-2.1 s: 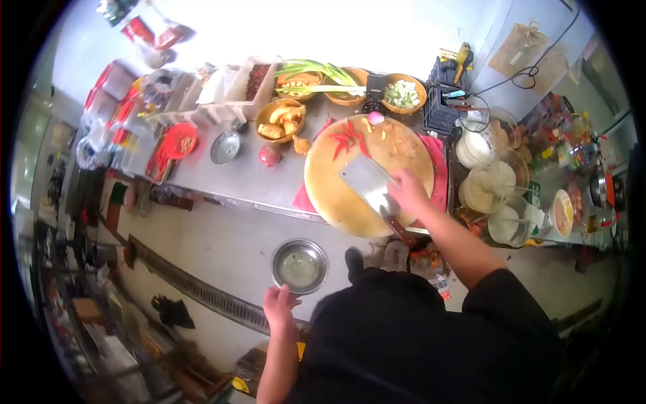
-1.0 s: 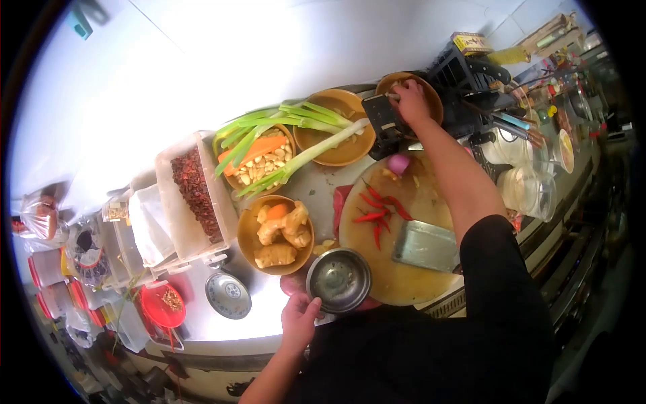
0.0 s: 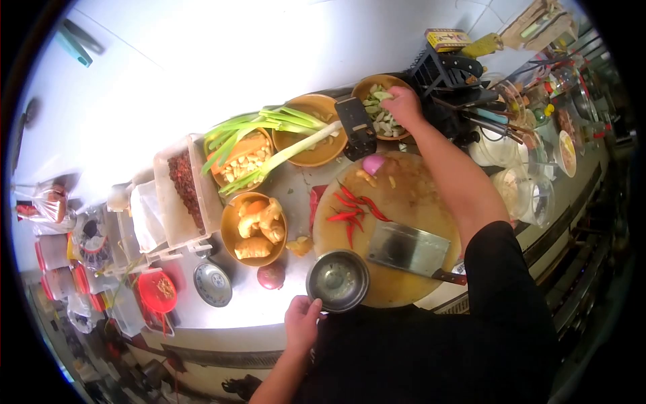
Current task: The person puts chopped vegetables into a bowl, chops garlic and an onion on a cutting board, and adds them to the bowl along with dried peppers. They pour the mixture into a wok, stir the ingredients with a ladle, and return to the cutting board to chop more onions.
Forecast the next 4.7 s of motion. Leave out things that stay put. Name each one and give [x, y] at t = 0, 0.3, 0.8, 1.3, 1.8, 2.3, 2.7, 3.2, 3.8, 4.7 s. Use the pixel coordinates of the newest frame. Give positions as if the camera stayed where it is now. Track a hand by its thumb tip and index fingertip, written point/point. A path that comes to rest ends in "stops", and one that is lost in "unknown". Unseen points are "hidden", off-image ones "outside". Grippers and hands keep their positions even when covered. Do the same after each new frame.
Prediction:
small steel bowl: [337, 281] [359, 246] [386, 230] [362, 262] [322, 267] [315, 269] [316, 271] [322, 272] [321, 272] [338, 259]
handful of chopped scallions: [383, 96] [398, 123] [385, 236] [354, 269] [308, 271] [302, 271] [304, 274] [311, 273] [311, 275] [332, 261]
long green onion stalk: [285, 155] [285, 155] [285, 155] [285, 155] [291, 147] [281, 145] [272, 149] [272, 149] [270, 148] [276, 147]
left hand: [319, 301]/[316, 303] [340, 264]/[337, 270] [366, 243]/[363, 249] [344, 276]/[339, 281] [308, 284]/[306, 289] [303, 284]/[300, 291] [305, 286]/[302, 293] [309, 288]/[305, 293] [309, 288]/[306, 294] [322, 276]/[319, 281]
right hand: [386, 104]/[385, 95] [394, 126]/[391, 117] [406, 228]/[398, 217] [331, 184]/[326, 169] [297, 139]/[301, 118] [302, 138]/[305, 119] [302, 155]/[302, 147] [312, 140]/[308, 134] [322, 131]/[322, 132] [306, 215]/[320, 214]

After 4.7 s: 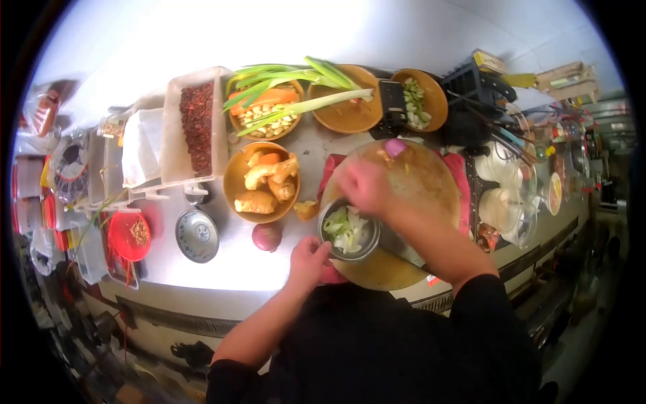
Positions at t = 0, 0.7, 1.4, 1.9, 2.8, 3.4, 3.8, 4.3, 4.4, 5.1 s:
small steel bowl: [349, 229] [434, 213] stops
cleaver with wooden handle: [399, 245] [399, 245] [417, 264] [404, 266] [401, 266] [399, 266] [417, 275] [412, 276] [412, 275] [449, 274]
handful of chopped scallions: [346, 229] [431, 212] stops
small piece of ginger: hidden hidden hidden hidden [382, 242] [372, 230] [366, 222] stops
left hand: [329, 244]/[324, 249] [398, 172]/[398, 166] [382, 225]/[389, 218] [384, 253]/[390, 246] [382, 253]/[390, 247] [370, 240]/[375, 237] [393, 247]/[400, 241] [394, 253]/[402, 248] [394, 254]/[402, 249] [454, 228]/[452, 219]
right hand: [338, 175]/[350, 178] [452, 234]/[451, 230] [437, 308]/[439, 286] [430, 301]/[426, 295] unknown

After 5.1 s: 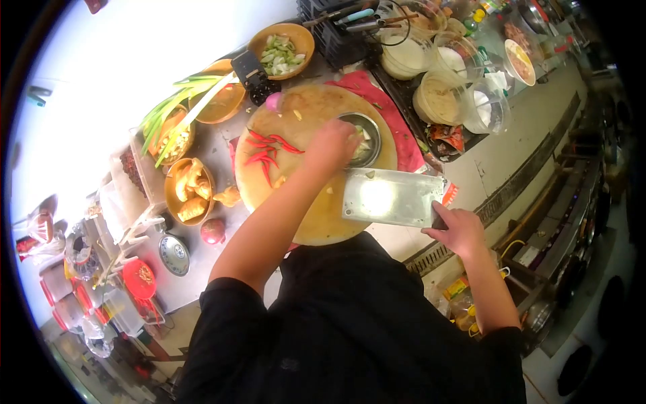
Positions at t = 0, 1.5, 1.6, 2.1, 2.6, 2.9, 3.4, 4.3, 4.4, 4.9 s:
cleaver with wooden handle: [394, 198] [405, 176] [403, 174] [382, 178] [372, 182] [369, 183] [369, 188] [355, 194] [358, 190] [350, 211]
handful of peeled garlic cloves: hidden hidden hidden hidden hidden hidden hidden [206, 158] [241, 166] [314, 204]
left hand: [360, 145]/[355, 137] [343, 176]/[344, 175] [330, 161]/[328, 157] [179, 140]/[173, 137] [184, 130]/[176, 122] [186, 133]/[181, 124] [186, 136]/[184, 132] [200, 137]/[205, 133] [239, 150]/[244, 148] [344, 218]/[340, 205]
right hand: [427, 231]/[436, 203] [430, 226]/[440, 205] [429, 225]/[439, 204] [412, 231]/[419, 212] [396, 238]/[409, 218] [393, 238]/[405, 218] [397, 242]/[405, 223] [378, 235]/[380, 234] [381, 229]/[382, 228] [375, 247]/[375, 260]

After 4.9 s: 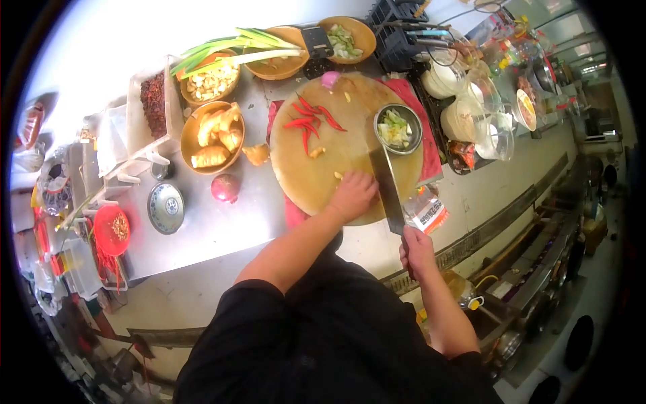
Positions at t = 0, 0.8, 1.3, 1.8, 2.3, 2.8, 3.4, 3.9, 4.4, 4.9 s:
cleaver with wooden handle: [389, 190] [387, 201] [448, 137] [392, 229] [377, 217] [379, 205] [368, 218] [347, 226] [379, 189] [354, 205]
handful of peeled garlic cloves: [348, 180] [358, 188] [358, 188] [358, 188] [351, 192] [361, 186] [357, 183] [357, 183] [365, 179] [375, 175]
small piece of ginger: [317, 153] [317, 153] [301, 133] stops
left hand: [374, 200]/[373, 186] [334, 188]/[337, 176] [313, 158]/[317, 148] [336, 190]/[340, 177] [337, 192]/[339, 177] [329, 197]/[329, 180] [301, 171]/[302, 159] [299, 168]/[295, 150] [344, 193]/[345, 179] [270, 167]/[265, 156]
right hand: [407, 227]/[404, 241] [400, 245]/[400, 233] [407, 236]/[429, 203] [404, 278]/[407, 248] [404, 273]/[392, 246] [395, 260]/[391, 224] [385, 263]/[382, 234] [385, 276]/[370, 247] [396, 249]/[391, 220] [379, 248]/[379, 217]

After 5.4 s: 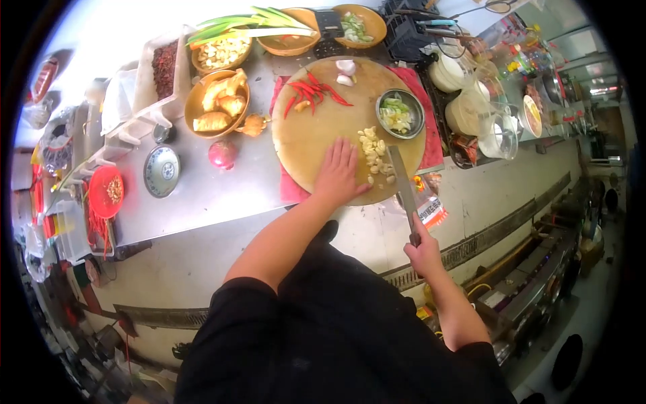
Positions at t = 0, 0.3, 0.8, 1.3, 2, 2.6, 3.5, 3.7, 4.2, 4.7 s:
cleaver with wooden handle: [403, 185] [386, 170] [377, 158] [377, 147] [371, 145] [366, 142] [351, 150] [351, 149] [342, 146] [330, 153]
handful of peeled garlic cloves: [374, 154] [363, 137] [355, 146] [366, 147] [367, 145] [362, 142] [356, 144] [354, 145] [349, 146] [347, 148]
left hand: [368, 184]/[354, 146] [383, 186]/[374, 145] [358, 156]/[354, 121] [361, 154]/[365, 141] [360, 155]/[364, 146] [352, 154]/[355, 143] [340, 156]/[342, 148] [337, 159]/[339, 152] [329, 166]/[331, 157] [323, 172]/[324, 164]
right hand: [408, 247]/[414, 215] [397, 233]/[397, 201] [388, 216]/[386, 190] [398, 186]/[393, 187] unknown

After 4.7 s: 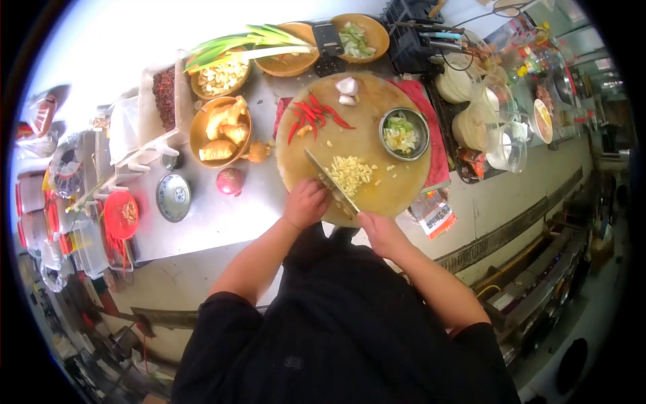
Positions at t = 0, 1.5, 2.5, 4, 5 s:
cleaver with wooden handle: [332, 184] [412, 194] [408, 198] [385, 186] [318, 169]
handful of peeled garlic cloves: [349, 175] [358, 173] [368, 182] [403, 134] [403, 134]
left hand: [327, 199]/[327, 192] [358, 188]/[348, 146] [373, 199]/[367, 162] [338, 132]/[332, 122] [272, 180]/[270, 173]
right hand: [364, 218]/[361, 220] [423, 234]/[430, 223] [416, 234]/[410, 252] [410, 232]/[414, 222] [403, 167]/[405, 168]

